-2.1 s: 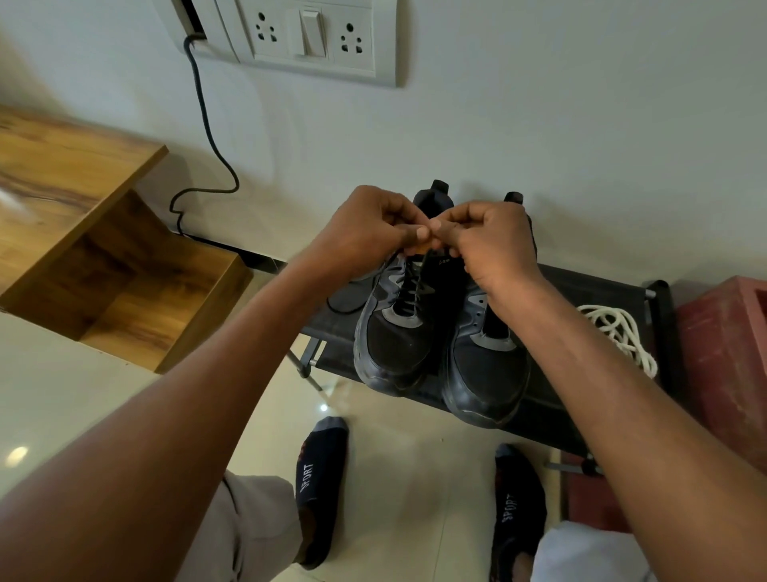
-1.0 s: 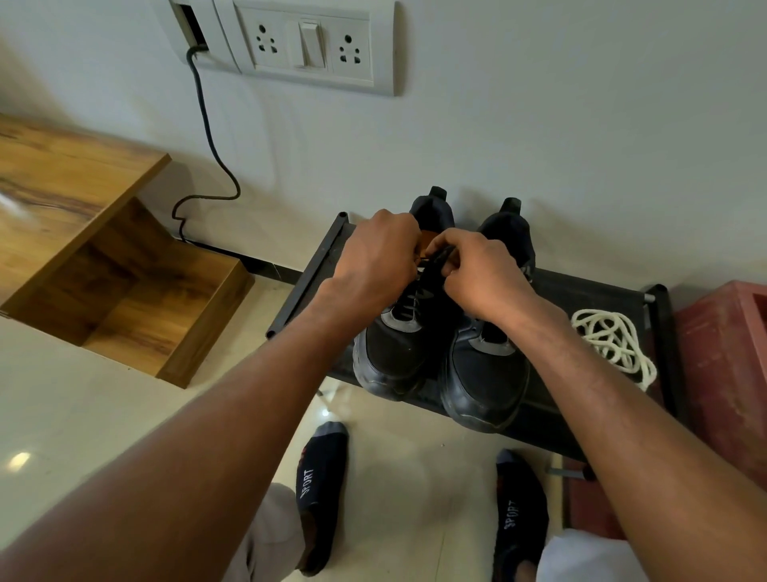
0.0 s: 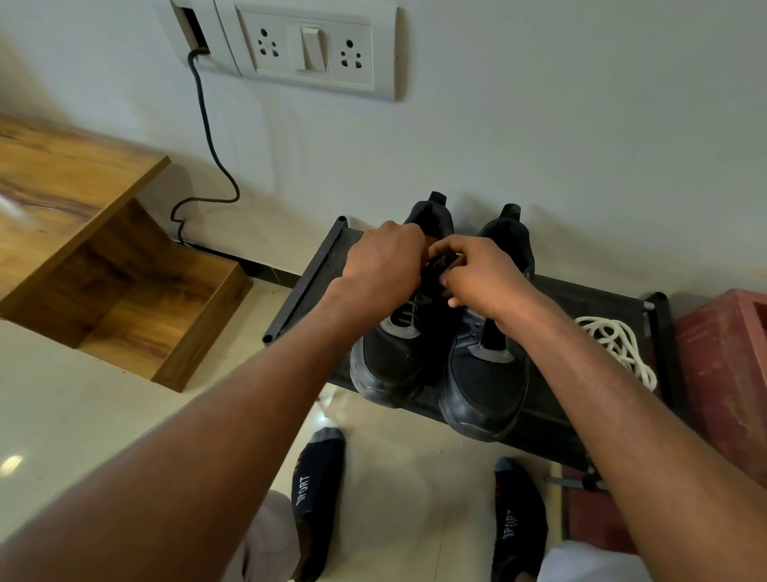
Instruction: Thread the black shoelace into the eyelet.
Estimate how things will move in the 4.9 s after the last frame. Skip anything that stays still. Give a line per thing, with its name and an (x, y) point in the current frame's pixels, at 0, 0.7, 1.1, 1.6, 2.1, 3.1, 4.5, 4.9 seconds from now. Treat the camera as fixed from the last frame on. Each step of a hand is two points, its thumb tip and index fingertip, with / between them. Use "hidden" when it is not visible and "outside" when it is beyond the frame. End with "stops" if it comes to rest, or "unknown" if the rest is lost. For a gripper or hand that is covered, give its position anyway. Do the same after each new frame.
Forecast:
left hand: (406, 261)/(415, 261) (406, 274)/(419, 281) (417, 272)/(426, 270) (417, 272)/(426, 268) (416, 270)/(419, 271) (411, 246)/(419, 249) (388, 271)/(417, 247) (387, 257)/(398, 227)
right hand: (454, 282)/(425, 257) (453, 282)/(426, 260) (454, 281)/(427, 257) (451, 282)/(428, 254) (453, 281)/(428, 251) (446, 261)/(453, 281) (430, 281)/(442, 280) (449, 244)/(448, 251)

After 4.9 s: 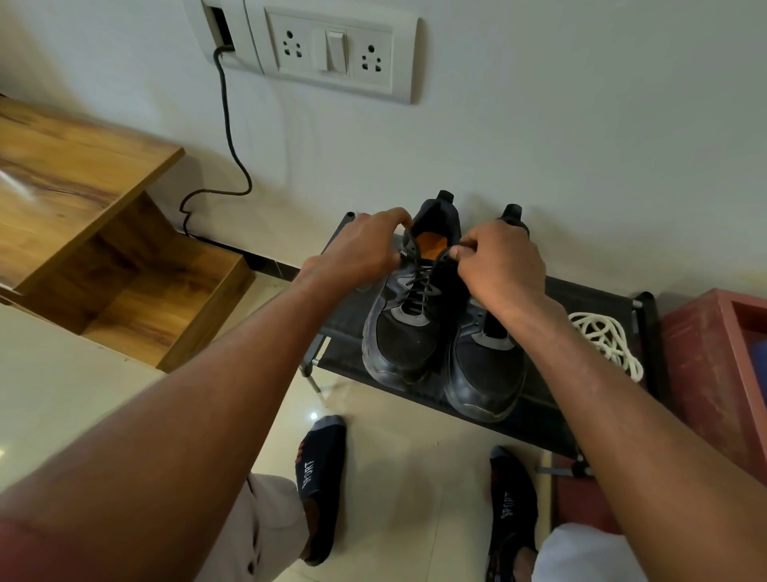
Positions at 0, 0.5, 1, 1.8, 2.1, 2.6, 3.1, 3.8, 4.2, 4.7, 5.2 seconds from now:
black shoelace: (421, 278) (421, 266) (427, 262) (430, 263) (422, 266) (421, 268) (419, 266) (421, 276) (416, 273) (413, 277) (412, 264)
left hand: (397, 251)/(408, 223) (429, 180)/(434, 196) (405, 240)/(415, 238) (453, 195)/(452, 243) (412, 177)/(408, 211) (426, 218)/(417, 250) (400, 231)/(413, 231) (383, 252)/(417, 237) (381, 252)/(411, 237) (390, 248)/(392, 243) (399, 189)/(398, 201)
right hand: (457, 240)/(456, 246) (462, 189)/(450, 201) (481, 213)/(474, 199) (467, 192)/(477, 185) (453, 202)/(468, 230) (448, 236)/(443, 225) (423, 240)/(424, 215) (430, 243)/(426, 245) (420, 241)/(416, 237) (423, 246)/(412, 235) (420, 253)/(424, 230)

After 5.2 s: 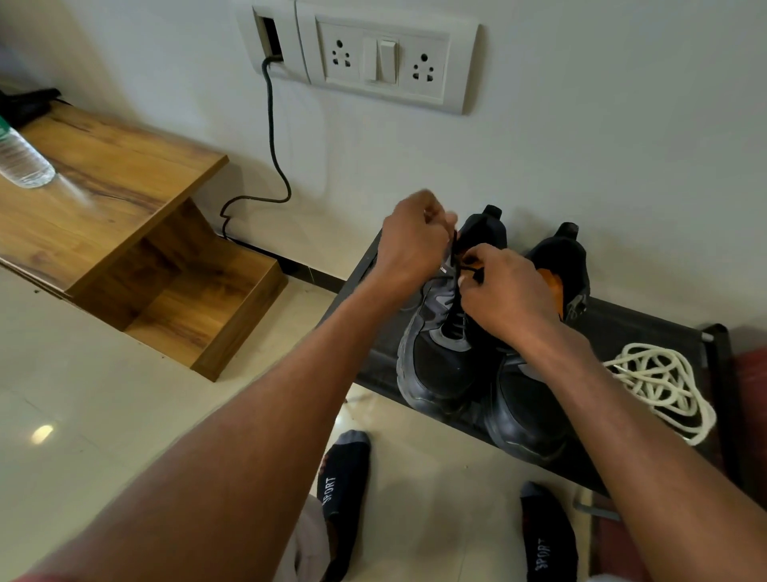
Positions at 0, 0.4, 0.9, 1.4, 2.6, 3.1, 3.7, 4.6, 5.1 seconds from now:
black shoelace: (457, 286) (461, 294) (461, 292) (461, 281) (429, 248) (427, 264) (458, 288) (474, 302) (465, 279)
left hand: (447, 205)/(445, 218) (461, 256)/(438, 257) (453, 268)/(436, 279) (442, 143)/(447, 160) (415, 240)/(415, 242) (395, 263)/(399, 263) (397, 259)/(402, 257) (459, 260)/(445, 253) (447, 249)/(445, 258)
right hand: (464, 272)/(468, 247) (486, 267)/(485, 259) (486, 280)/(481, 278) (492, 279)/(485, 265) (433, 280)/(435, 264) (456, 291)/(460, 270) (474, 270)/(485, 282) (552, 293)/(544, 276) (511, 254)/(502, 240)

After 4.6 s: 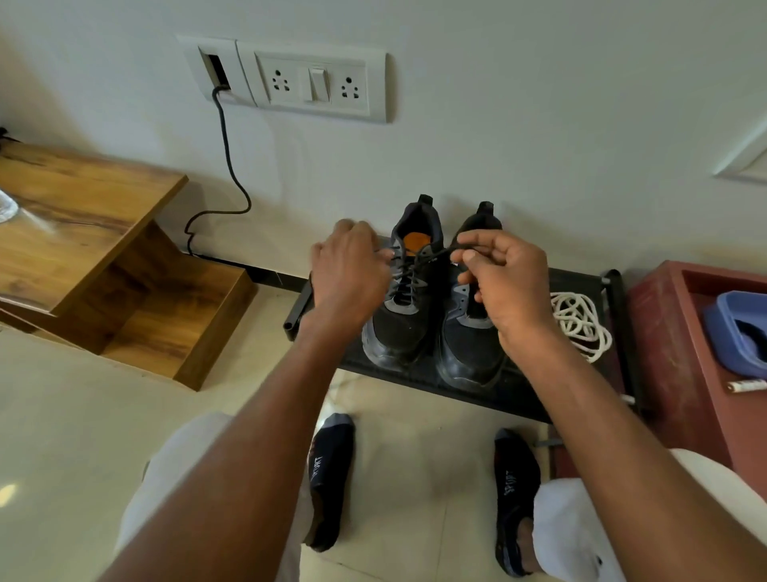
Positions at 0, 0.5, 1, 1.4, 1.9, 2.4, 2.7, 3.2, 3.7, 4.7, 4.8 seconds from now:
black shoelace: (411, 269) (405, 254) (408, 260) (410, 267) (411, 270) (411, 274) (411, 273) (411, 270) (415, 259) (409, 270) (409, 270)
left hand: (395, 237)/(385, 234) (388, 231)/(387, 239) (406, 234)/(405, 241) (405, 236)/(410, 242) (406, 242)/(409, 248) (415, 247)/(418, 253) (421, 245)/(415, 251) (415, 222)/(413, 239) (403, 224)/(408, 240) (394, 248)/(393, 243) (393, 250)/(392, 249)
right hand: (466, 252)/(458, 241) (438, 229)/(429, 219) (434, 237)/(424, 217) (440, 266)/(420, 232) (442, 264)/(425, 232) (441, 261)/(427, 234) (441, 258)/(435, 244) (446, 243)/(439, 250) (454, 183)/(455, 176) (433, 249)/(443, 233) (434, 255)/(443, 244)

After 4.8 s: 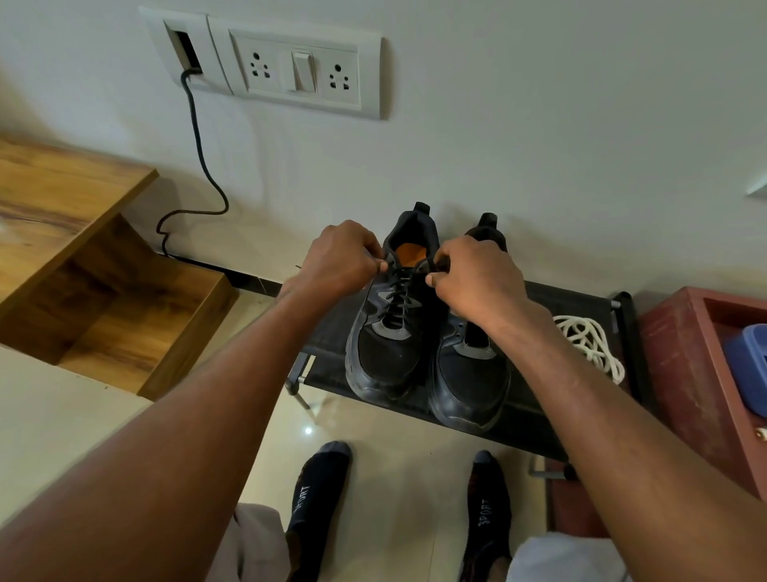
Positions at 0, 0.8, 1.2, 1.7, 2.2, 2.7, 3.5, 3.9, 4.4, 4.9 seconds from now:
black shoelace: (401, 288) (401, 291) (400, 289) (400, 287) (400, 288) (400, 268) (391, 185) (408, 162) (419, 166) (407, 171)
left hand: (384, 264)/(382, 263) (391, 260)/(378, 274) (390, 256)/(378, 273) (375, 254)/(364, 269) (377, 248)/(357, 262) (386, 111)/(415, 113) outside outside outside outside
right hand: (430, 272)/(441, 260) (417, 273)/(430, 248) (428, 267)/(431, 279) (428, 264)/(433, 277) (443, 262)/(448, 280) (456, 134)/(435, 133) outside outside outside outside

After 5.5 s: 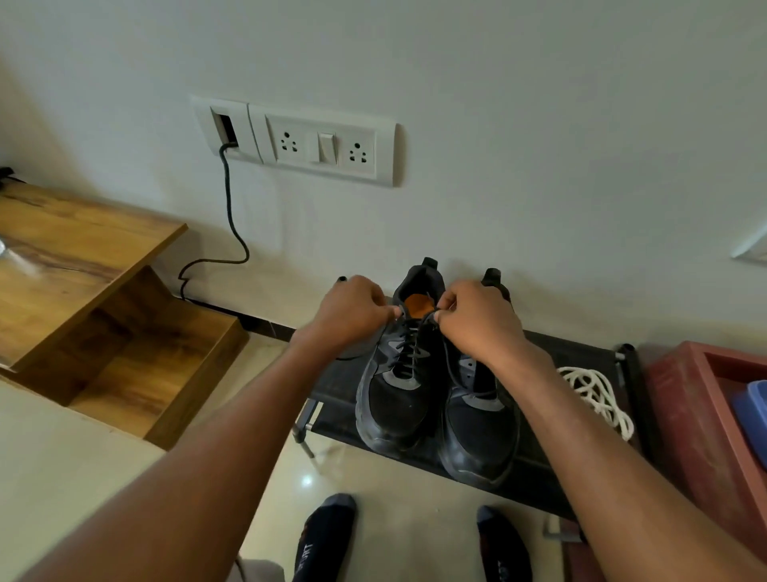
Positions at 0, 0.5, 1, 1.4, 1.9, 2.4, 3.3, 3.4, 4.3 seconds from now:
black shoelace: (410, 338) (410, 342) (409, 342) (408, 342) (411, 340) (406, 336) (406, 340) (401, 354) (423, 263)
left hand: (398, 309)/(387, 313) (396, 318)/(384, 324) (392, 318)/(374, 327) (380, 316)/(371, 323) (386, 297)/(363, 312) (333, 279)/(320, 301) (418, 272)/(405, 302) (439, 291)/(419, 317) (426, 224)/(442, 246)
right hand: (443, 312)/(438, 310) (438, 322)/(435, 315) (446, 314)/(439, 321) (456, 317)/(450, 320) (446, 316)/(468, 332) (515, 299)/(520, 327) (426, 295)/(416, 316) (413, 298)/(405, 313) (473, 31)/(453, 44)

